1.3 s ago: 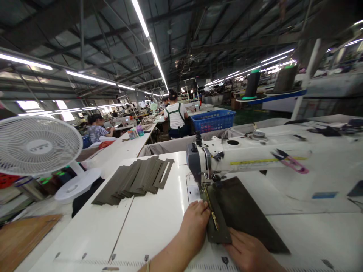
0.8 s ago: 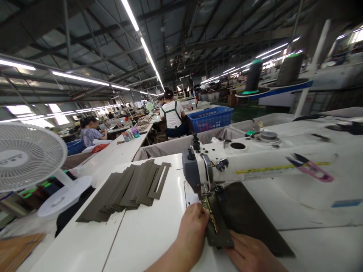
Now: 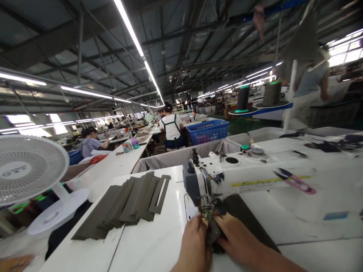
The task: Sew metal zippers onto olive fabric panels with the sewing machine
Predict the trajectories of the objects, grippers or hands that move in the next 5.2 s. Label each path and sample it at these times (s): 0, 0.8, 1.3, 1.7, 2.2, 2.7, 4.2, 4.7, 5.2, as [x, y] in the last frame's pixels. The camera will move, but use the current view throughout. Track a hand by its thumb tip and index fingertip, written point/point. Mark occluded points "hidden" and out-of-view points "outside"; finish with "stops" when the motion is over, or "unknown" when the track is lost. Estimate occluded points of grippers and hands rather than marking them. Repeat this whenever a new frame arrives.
olive fabric panel with metal zipper: [238, 217] [236, 221] [238, 220] [240, 220] [235, 220] [239, 219] [232, 210] stops
olive slotted guide strip: [212, 225] [219, 236] [220, 230] [220, 230] [213, 227] [217, 227] [210, 217] stops
left hand: [206, 247]/[211, 224] [216, 243]/[219, 243] [217, 241]/[220, 244] [215, 240]/[220, 241] [205, 252]/[212, 234] [215, 248]/[221, 243] [207, 228]/[210, 230] [207, 223]/[209, 225] [205, 223]/[207, 224]
right hand: [218, 232]/[209, 227] [222, 219]/[219, 224] [220, 213]/[220, 216] [219, 208]/[221, 213] [229, 260]/[216, 245] [226, 250]/[218, 253] [222, 230]/[214, 234] [220, 222]/[212, 227] [219, 224]/[211, 226]

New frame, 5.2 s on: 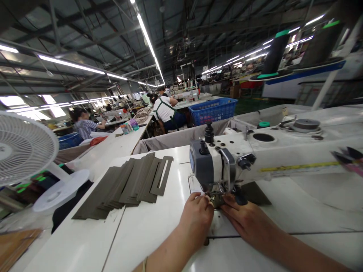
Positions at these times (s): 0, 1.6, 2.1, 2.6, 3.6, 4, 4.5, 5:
olive fabric panel with metal zipper: [247, 193] hidden hidden [271, 247] [270, 250] [273, 256] [266, 243] [265, 235]
olive slotted guide strip: [216, 199] hidden hidden [246, 203] [257, 199] [259, 198] [255, 194] [253, 192]

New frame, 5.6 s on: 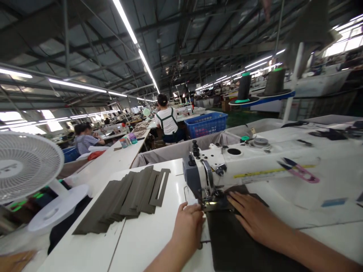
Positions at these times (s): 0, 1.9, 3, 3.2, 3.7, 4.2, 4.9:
olive fabric panel with metal zipper: [244, 238] [254, 251] [255, 257] [258, 255] [255, 262] [257, 262] [250, 251]
olive slotted guide strip: [228, 202] [218, 243] [221, 253] [226, 255] [225, 257] [226, 257] [228, 253]
left hand: [201, 220]/[207, 221] [214, 249]/[216, 250] [208, 232]/[211, 230] [208, 230]/[212, 231] [208, 229]/[211, 229] [204, 223]/[209, 220] [211, 220]/[213, 219]
right hand: [241, 215]/[228, 204] [248, 219]/[239, 210] [238, 198]/[243, 204] [244, 196]/[245, 200] [222, 221]/[212, 211] [222, 223]/[211, 210] [220, 214]/[209, 207]

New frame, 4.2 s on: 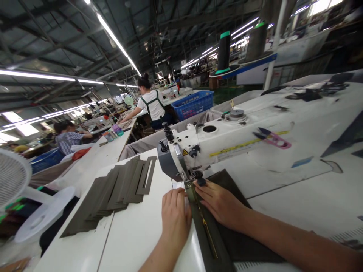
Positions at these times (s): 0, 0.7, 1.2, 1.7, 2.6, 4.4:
olive fabric panel with metal zipper: [233, 227] [227, 219] [226, 207] [225, 202] [222, 195] [214, 189]
olive slotted guide strip: [206, 228] [208, 225] [205, 222] [204, 220] [205, 214] [199, 201]
left hand: [186, 203]/[191, 199] [193, 199]/[195, 197] [189, 207]/[195, 196] [188, 208]/[196, 199] [194, 200]/[198, 198] [194, 203]/[197, 199]
right hand: [203, 199]/[193, 189] [201, 192]/[191, 188] [201, 203]/[197, 202] [198, 199]/[195, 198] [202, 201]/[192, 193] [198, 180]/[199, 184]

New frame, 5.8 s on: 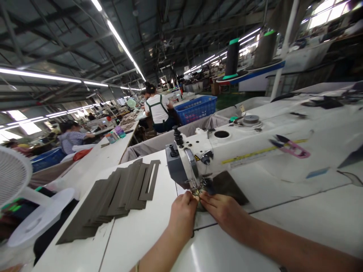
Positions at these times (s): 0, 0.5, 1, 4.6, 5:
olive fabric panel with metal zipper: [224, 187] [221, 189] [221, 187] [241, 220] [241, 224]
olive slotted guide strip: [200, 196] [200, 198] [199, 196] [221, 192] [229, 187]
left hand: [195, 203]/[199, 203] [196, 215]/[202, 212] [196, 204]/[199, 202] [194, 212]/[197, 206] [197, 205]/[200, 204]
right hand: [210, 205]/[199, 203] [215, 209]/[204, 206] [213, 197]/[203, 199] [226, 179]/[224, 178] [209, 201]/[201, 199]

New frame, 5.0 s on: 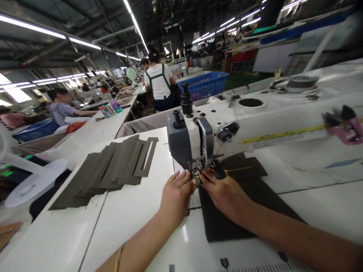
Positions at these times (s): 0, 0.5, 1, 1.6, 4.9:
olive fabric panel with metal zipper: [241, 208] [243, 208] [235, 200] [238, 201] outside
olive slotted guide strip: [233, 170] [233, 170] [230, 166] [230, 167] [177, 225]
left hand: [194, 185]/[198, 184] [195, 185]/[198, 183] [194, 180]/[195, 183] [193, 179]/[195, 184] outside/[199, 250]
right hand: [207, 182]/[199, 179] [209, 183]/[200, 179] [206, 178]/[198, 178] [205, 177]/[199, 178] outside

